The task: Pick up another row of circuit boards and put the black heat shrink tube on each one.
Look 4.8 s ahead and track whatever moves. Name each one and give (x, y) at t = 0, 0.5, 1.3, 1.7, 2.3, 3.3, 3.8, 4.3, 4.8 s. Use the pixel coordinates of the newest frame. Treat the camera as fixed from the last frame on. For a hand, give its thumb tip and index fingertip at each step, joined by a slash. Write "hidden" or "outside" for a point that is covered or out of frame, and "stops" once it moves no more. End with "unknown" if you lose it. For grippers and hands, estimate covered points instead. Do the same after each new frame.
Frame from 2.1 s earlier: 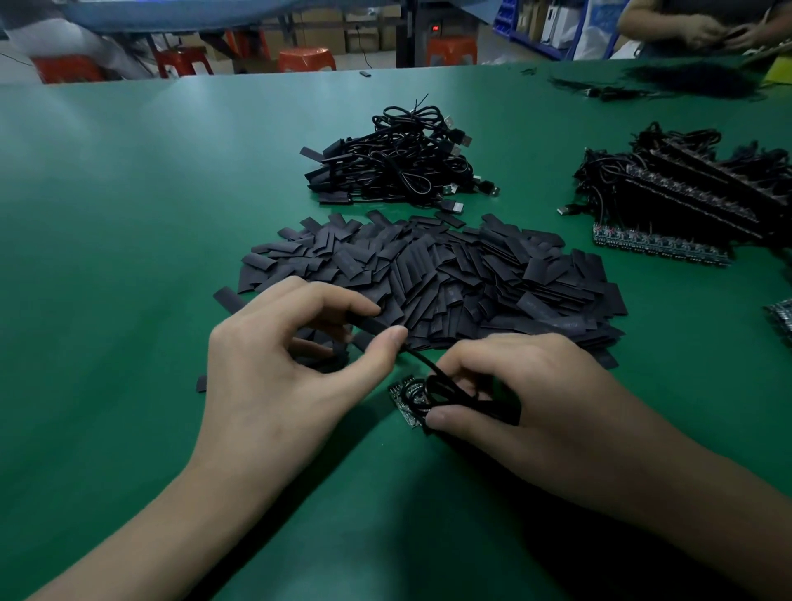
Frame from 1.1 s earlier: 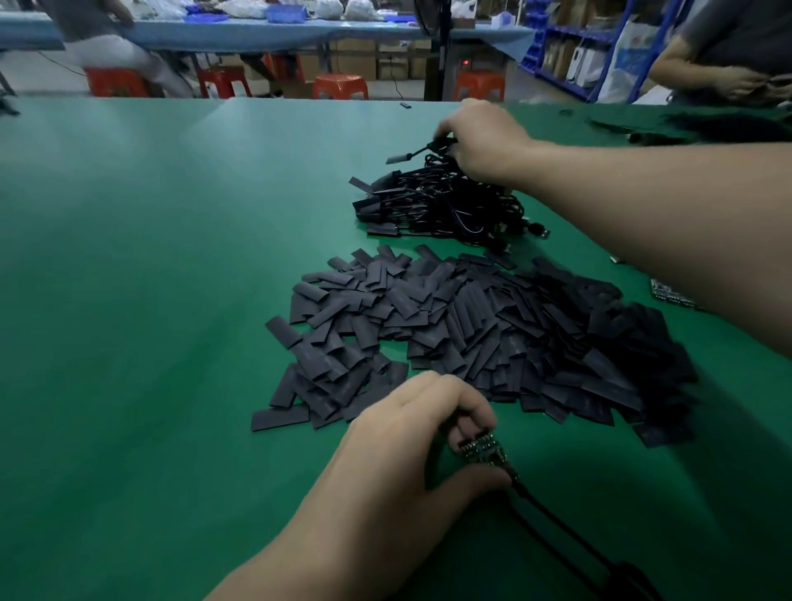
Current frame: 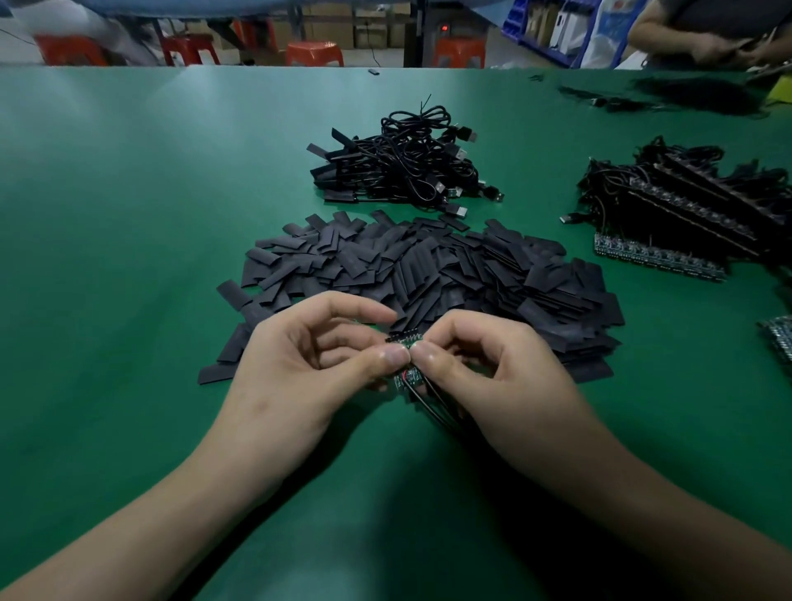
small circuit board with black USB cable: (416, 368) (421, 373) (485, 308) (479, 304) (476, 331) (458, 329) (454, 347) (453, 354) (449, 356)
small circuit board with black USB cable: (402, 375) (404, 380) (409, 413) stops
black heat shrink tube: hidden hidden hidden hidden (440, 333) (421, 324) (422, 343) (423, 351) (424, 356)
left hand: (424, 369)/(400, 325) (405, 363)/(414, 321) (417, 398)/(418, 378) (378, 359)/(394, 333) (442, 341)/(442, 323) (423, 330)/(422, 302) (429, 351)/(426, 326) (431, 358)/(427, 334) (435, 362)/(436, 346)
right hand: (413, 346)/(417, 374) (416, 359)/(418, 382) (485, 293)/(471, 321) (476, 301)/(474, 324) (444, 342)/(435, 345) (465, 323)/(453, 358) (464, 343)/(462, 376) (459, 347)/(459, 385) (453, 344)/(459, 357)

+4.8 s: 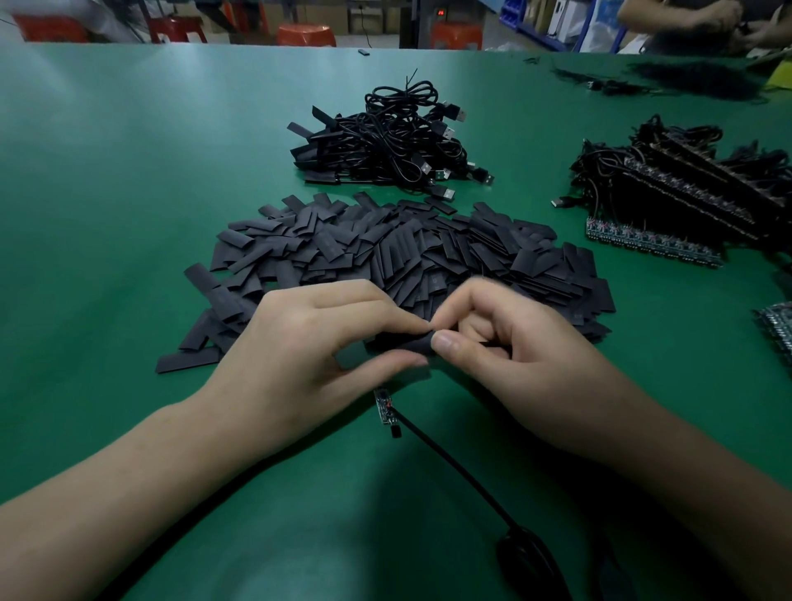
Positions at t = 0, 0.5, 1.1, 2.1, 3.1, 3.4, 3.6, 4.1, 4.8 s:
small circuit board with black USB cable: (426, 343) (428, 313) (420, 317) (414, 287) (437, 130) (364, 23) hidden hidden hidden
small circuit board with black USB cable: (386, 408) (386, 408) (386, 408) (386, 408) (380, 405) (379, 384) (376, 388) (406, 323) (455, 306)
black heat shrink tube: (401, 343) (387, 307) (398, 316) (408, 275) (420, 131) (357, 27) hidden hidden hidden
left hand: (413, 351)/(414, 333) (412, 317)/(403, 265) (424, 323)/(419, 268) (426, 308)/(388, 229) (423, 338)/(384, 343) (423, 421)/(384, 360) (409, 433)/(380, 369) (411, 325)/(388, 305) (387, 310)/(387, 288)
right hand: (431, 330)/(438, 345) (445, 317)/(451, 319) (436, 327)/(445, 316) (438, 323)/(438, 330) (505, 160)/(491, 156) (408, 26)/(405, 18) (359, 63)/(352, 27) (422, 295)/(410, 332) (460, 317)/(466, 326)

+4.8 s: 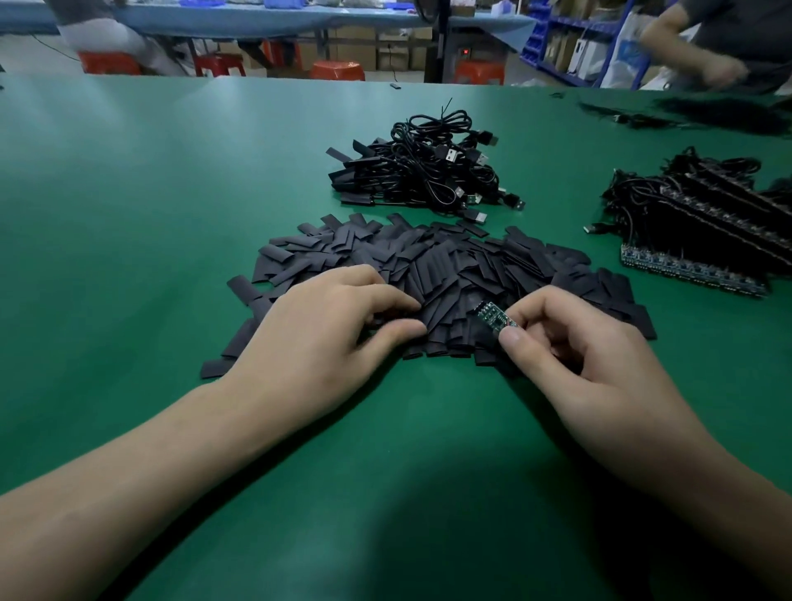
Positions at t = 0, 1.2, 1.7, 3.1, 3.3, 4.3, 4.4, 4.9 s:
small circuit board with black USB cable: (497, 321) (496, 320) (485, 328) (485, 353) (481, 366) (483, 348) (483, 348) (478, 320)
black heat shrink tube: (398, 316) (465, 342) (446, 324) hidden (458, 359) (455, 342) (455, 342) (453, 317)
left hand: (427, 324)/(425, 303) (473, 359)/(470, 323) (445, 330)/(444, 306) unknown
right hand: (503, 332)/(506, 342) (495, 332)/(492, 356) (492, 329)/(499, 367) (488, 347)/(497, 378) (480, 355)/(486, 388) (495, 348)/(496, 352) (493, 349)/(497, 355) (507, 327)/(505, 330)

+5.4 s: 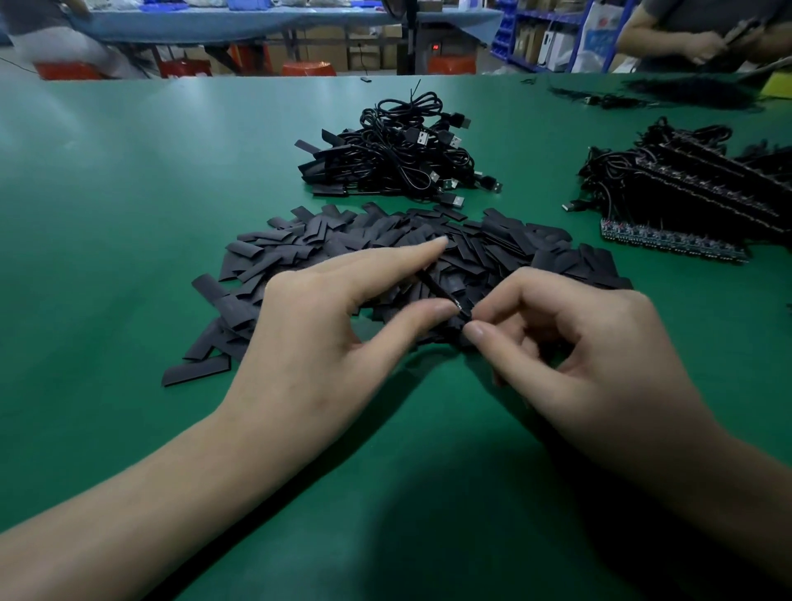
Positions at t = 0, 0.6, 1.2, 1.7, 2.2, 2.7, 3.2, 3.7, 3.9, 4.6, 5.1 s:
small circuit board with black USB cable: (452, 299) (437, 304) (445, 287) (436, 292) (447, 303) (447, 311) (454, 304) (456, 316) (444, 295) (336, 85) (302, 137)
black heat shrink tube: (441, 289) (429, 294) (437, 274) (429, 281) (440, 294) (441, 302) (447, 301) (447, 313) (435, 293) (330, 90) (298, 140)
left hand: (445, 304)/(437, 241) (448, 316)/(428, 249) (457, 310)/(423, 228) (455, 311)/(427, 228) (460, 325)/(437, 242) (467, 333)/(439, 251) (420, 275)/(429, 258) (425, 304)/(425, 282) (407, 285)/(405, 272) (426, 266)/(406, 315) (466, 333)/(469, 260)
right hand: (469, 329)/(481, 341) (466, 353)/(459, 353) (466, 337)/(470, 340) (461, 340)/(463, 345) (474, 329)/(467, 321) (487, 323)/(475, 322) (472, 327)/(473, 348) (465, 332)/(469, 351) (477, 348)/(473, 346) (357, 49)/(360, 56) (371, 157)/(365, 132)

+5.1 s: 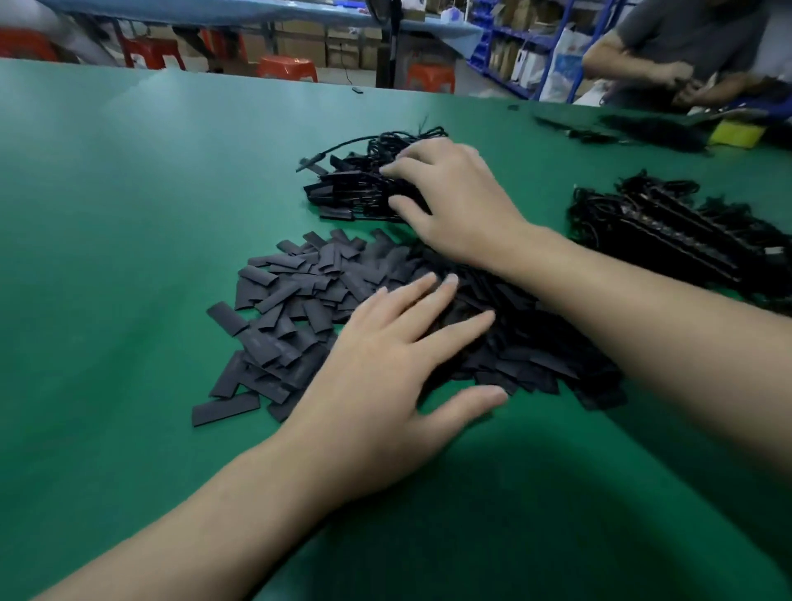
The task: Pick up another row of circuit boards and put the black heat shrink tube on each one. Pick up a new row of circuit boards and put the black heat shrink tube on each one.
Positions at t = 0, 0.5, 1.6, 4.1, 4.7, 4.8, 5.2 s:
row of circuit boards with black cables: (700, 219) (700, 219) (745, 213) (595, 390) (492, 392) (501, 372) (499, 376)
small circuit board with black USB cable: hidden hidden hidden hidden (411, 452) (426, 408) (438, 405)
left hand: (503, 388)/(495, 311) (562, 409)/(547, 341) (750, 200)/(729, 198) (738, 178)/(685, 106) (434, 331)/(466, 395) (406, 317)/(447, 379) (452, 398)/(449, 369)
right hand: (392, 196)/(385, 168) (601, 259)/(585, 250) (599, 267)/(591, 282) unknown

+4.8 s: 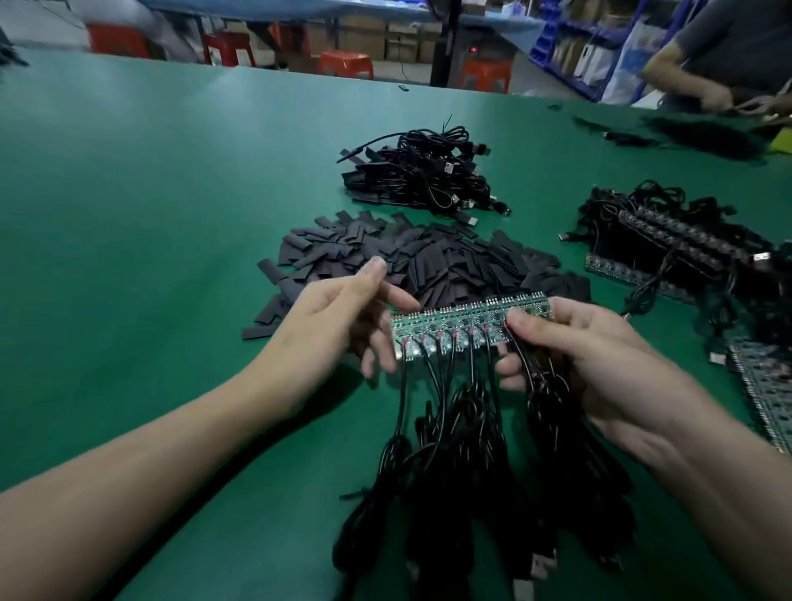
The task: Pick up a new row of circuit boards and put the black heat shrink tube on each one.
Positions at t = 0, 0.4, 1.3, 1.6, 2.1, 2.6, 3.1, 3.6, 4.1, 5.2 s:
row of circuit boards with black cables: (471, 327) (467, 329) (448, 350) (450, 354) (461, 372) stops
small circuit board with black USB cable: (401, 338) (407, 333) (404, 332) (405, 332) (406, 295) (545, 135) (472, 270) (461, 291) (450, 306) (449, 310)
black heat shrink tube: hidden hidden hidden hidden hidden hidden (444, 289) (434, 322) (415, 306) (419, 313)
left hand: (384, 263)/(415, 315) (416, 327)/(421, 311) (412, 325)/(426, 297) (420, 331)/(431, 298) (412, 307)/(409, 281) (399, 282)/(413, 262) (437, 280)/(451, 282) (444, 335)/(441, 302) (421, 315)/(420, 291) (425, 320)/(422, 297)
right hand: (502, 315)/(503, 315) (469, 287)/(471, 264) (423, 333)/(420, 342) (426, 330)/(421, 339) (393, 320)/(393, 326) (555, 158)/(544, 203) (476, 270)/(470, 302) (454, 296)/(450, 319) (465, 295)/(461, 341) (455, 313)/(457, 308)

